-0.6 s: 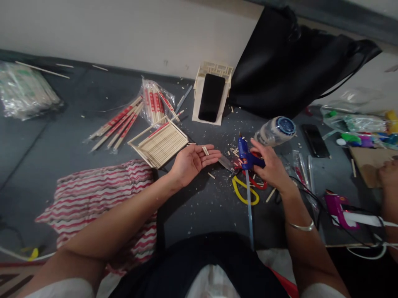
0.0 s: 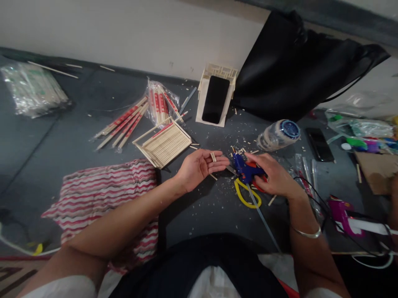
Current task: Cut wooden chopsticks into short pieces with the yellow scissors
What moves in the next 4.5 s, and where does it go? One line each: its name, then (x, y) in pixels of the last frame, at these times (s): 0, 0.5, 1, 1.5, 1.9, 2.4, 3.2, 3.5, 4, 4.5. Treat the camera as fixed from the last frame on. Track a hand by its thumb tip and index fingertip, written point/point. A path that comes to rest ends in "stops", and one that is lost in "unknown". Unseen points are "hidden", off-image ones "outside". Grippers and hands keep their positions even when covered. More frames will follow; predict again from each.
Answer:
blue hot glue gun: (244, 169) (265, 169) stops
small bundle of short chopstick pieces: (213, 156) (218, 164) (221, 169) stops
left hand: (209, 152)/(224, 153) (214, 152)/(229, 161) (220, 161)/(232, 168) (221, 164)/(233, 168) stops
right hand: (255, 174)/(242, 154) (230, 170)/(224, 153) (224, 174)/(219, 162) stops

